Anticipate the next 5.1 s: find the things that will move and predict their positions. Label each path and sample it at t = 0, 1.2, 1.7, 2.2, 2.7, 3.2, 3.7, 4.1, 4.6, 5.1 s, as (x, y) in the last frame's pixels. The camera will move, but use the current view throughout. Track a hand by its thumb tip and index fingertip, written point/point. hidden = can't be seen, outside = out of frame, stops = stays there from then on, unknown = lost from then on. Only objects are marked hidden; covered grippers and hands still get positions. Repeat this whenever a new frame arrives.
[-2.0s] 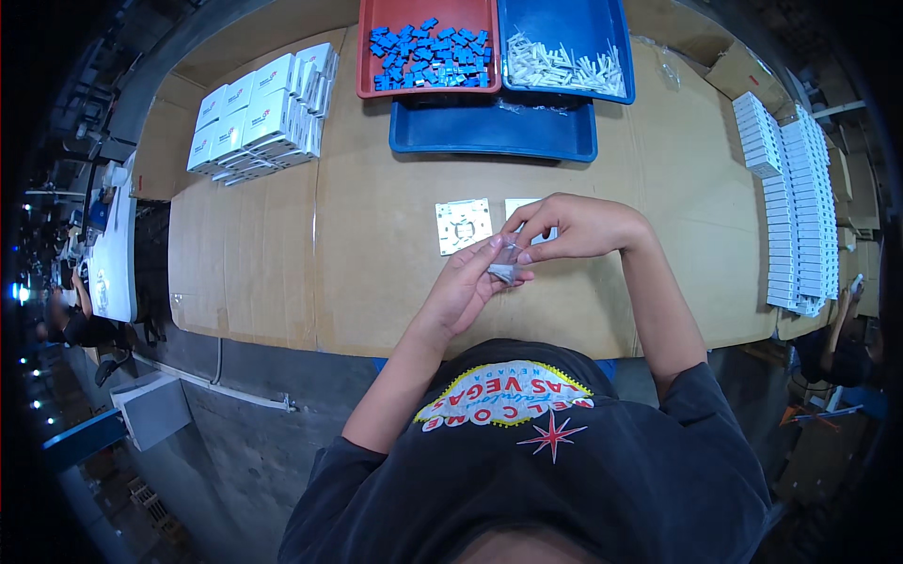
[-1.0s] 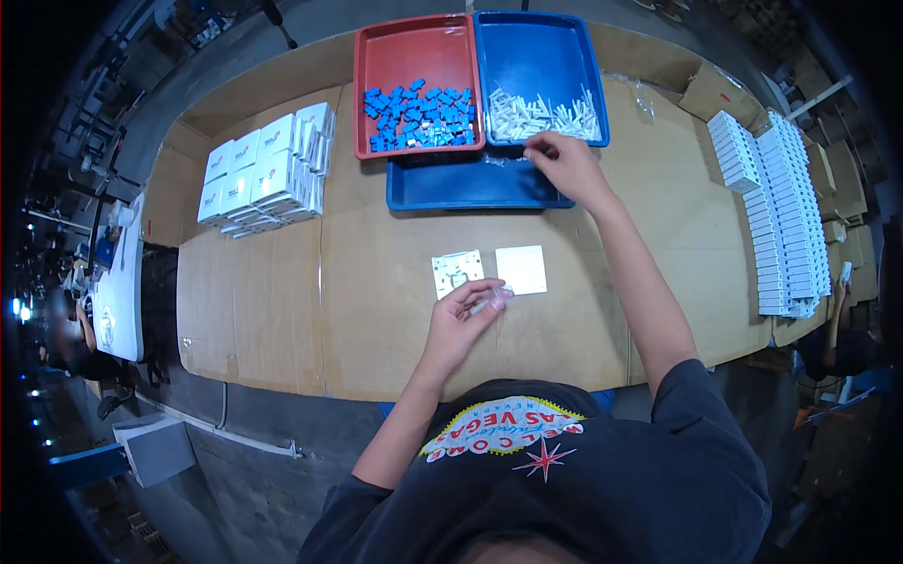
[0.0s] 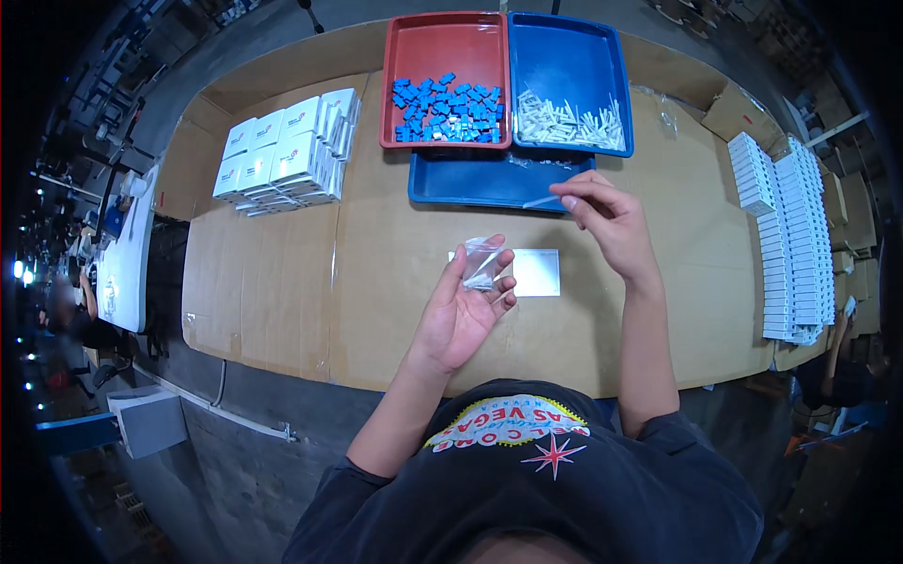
small clear plastic bag: (481, 264) (489, 286) (499, 286) (490, 280) (487, 279) (485, 279) (485, 280) stops
thin translucent white sleeve: (542, 202) (491, 285) hidden hidden hidden hidden hidden hidden hidden hidden
left hand: (455, 252)/(496, 240) (473, 268)/(504, 268) (489, 283)/(511, 289) (486, 279)/(483, 267) (476, 274)/(477, 266) (472, 274)/(469, 263) (467, 272)/(468, 265) (470, 276)/(469, 267) (481, 279)/(479, 268) (482, 279)/(478, 269)
right hand: (566, 200)/(556, 189) (510, 286)/(503, 280) (503, 277)/(506, 270) (505, 275)/(503, 253) (503, 267)/(501, 259) (503, 267)/(498, 258) (501, 268)/(498, 260) stops

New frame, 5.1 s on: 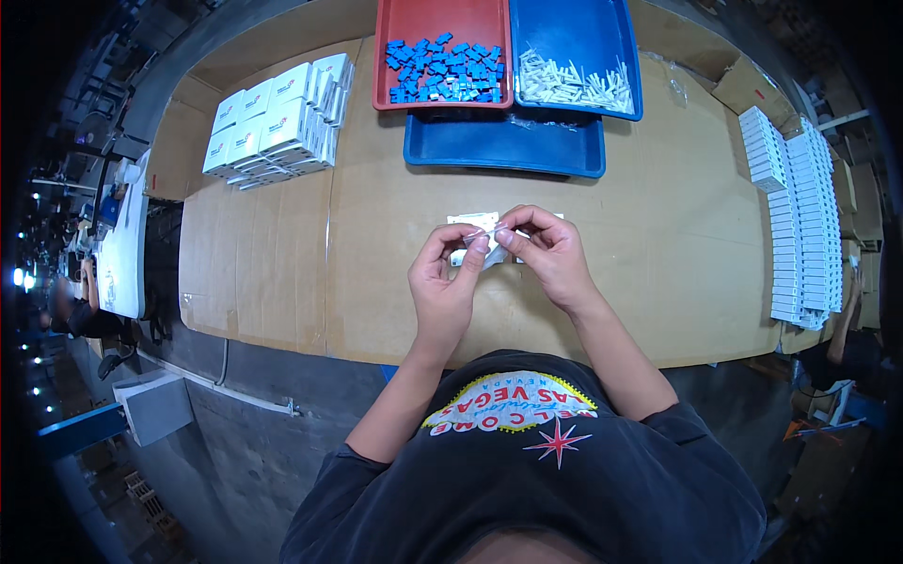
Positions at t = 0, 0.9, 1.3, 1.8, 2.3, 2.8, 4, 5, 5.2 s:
small clear plastic bag: (491, 250) (497, 255) (495, 253) (506, 250) (499, 244) (486, 242) (483, 232) (476, 242) (477, 243)
left hand: (482, 244)/(478, 233) (489, 249)/(488, 237) (480, 240)/(488, 236) (479, 242)/(489, 237) (480, 242)/(478, 237) (472, 245)/(469, 226) (467, 241)/(468, 227) (462, 253)/(464, 244) (462, 256)/(463, 248)
right hand: (501, 238)/(498, 231) (505, 247)/(502, 240) (511, 240)/(510, 240) (534, 250)/(523, 243) (521, 248)/(516, 236) (513, 250)/(505, 238) (504, 237)/(499, 222) (494, 248)/(496, 244) (495, 248)/(496, 244)

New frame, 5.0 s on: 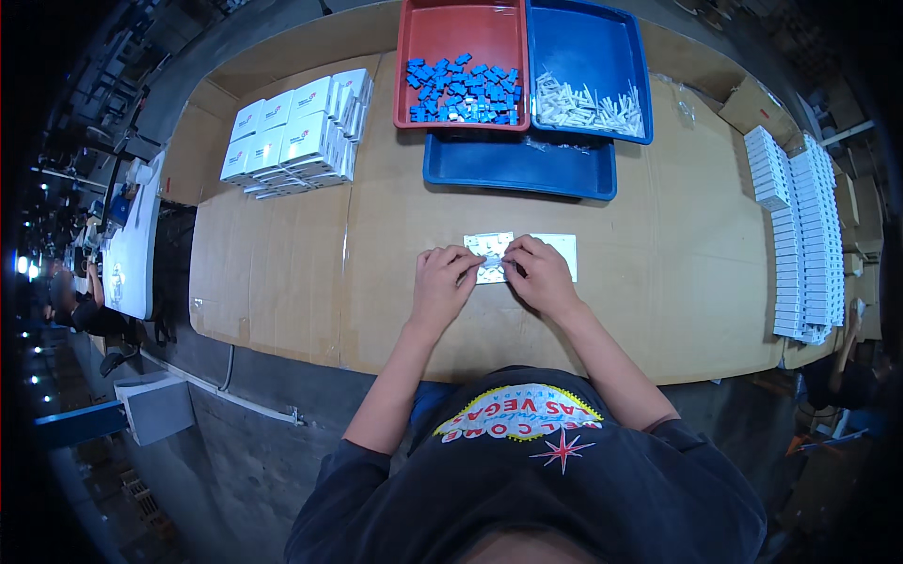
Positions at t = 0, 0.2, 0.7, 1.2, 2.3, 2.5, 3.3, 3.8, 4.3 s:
small blue connector: hidden hidden hidden hidden (501, 29) (545, 44) (582, 115) (516, 181) (488, 250)
left hand: (477, 270)/(479, 262) (477, 274)/(478, 266) (478, 284)/(476, 270) (490, 290)/(484, 273) (500, 293)/(478, 246) (497, 293)/(476, 246) (496, 294)/(477, 246) (498, 294)/(475, 244) (497, 297)/(471, 239)
right hand: (509, 267)/(510, 263) (509, 267)/(510, 263) (508, 269)/(508, 264) (514, 246)/(515, 243) (504, 49)/(507, 41) (541, 65)/(545, 54) (607, 118)/(588, 92) (528, 195)/(525, 163) (493, 261)/(491, 239)

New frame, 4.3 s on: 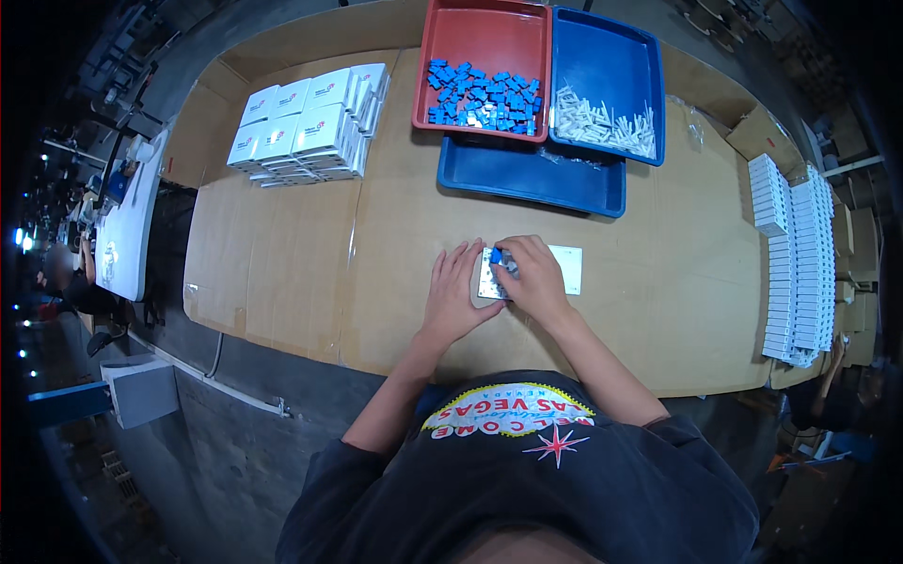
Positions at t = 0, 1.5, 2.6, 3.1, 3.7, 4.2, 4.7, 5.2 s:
small clear plastic bag: (503, 274) (503, 274) (475, 279) (497, 283) (511, 290) (509, 295) (510, 295) hidden
white square plastic box base: (498, 275) (500, 267) (481, 286) (503, 289) (517, 296) stops
white square lid with logo: (559, 269) (559, 272) (571, 258) (576, 241) (526, 261) (521, 275) stops
small blue connector: (497, 257) (487, 246) (496, 294) (521, 299) (534, 309) stops
left hand: (501, 303)/(480, 244) (509, 308)/(480, 255) (444, 266)/(477, 254) (461, 259)/(514, 259) (476, 265)/(527, 267) (481, 265)/(528, 268) stops
right hand: (501, 268)/(500, 246) (561, 299)/(562, 268) (556, 278)/(572, 243) (611, 222)/(564, 201) (528, 265)/(510, 247) (515, 285)/(499, 266) (514, 278)/(498, 270) (510, 282)/(494, 272)

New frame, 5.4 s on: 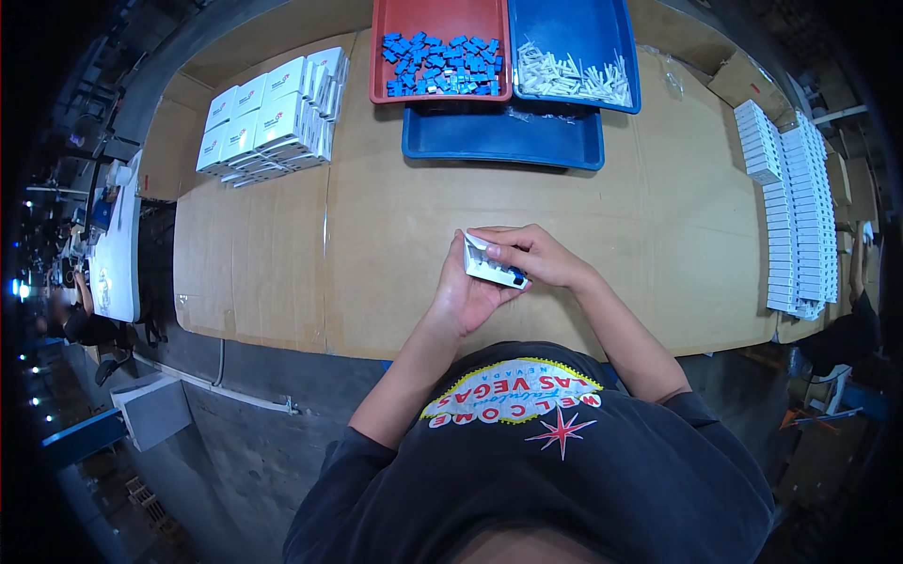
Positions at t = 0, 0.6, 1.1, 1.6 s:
white square lid with logo: (494, 244) (498, 265) (502, 267) (505, 263)
left hand: (459, 232)/(505, 234) (455, 235)/(502, 234) (491, 239)/(510, 227) (504, 267)/(504, 234)
right hand: (488, 254)/(470, 239) (499, 292)/(474, 244) (509, 272)/(496, 215) (528, 252)/(504, 222)

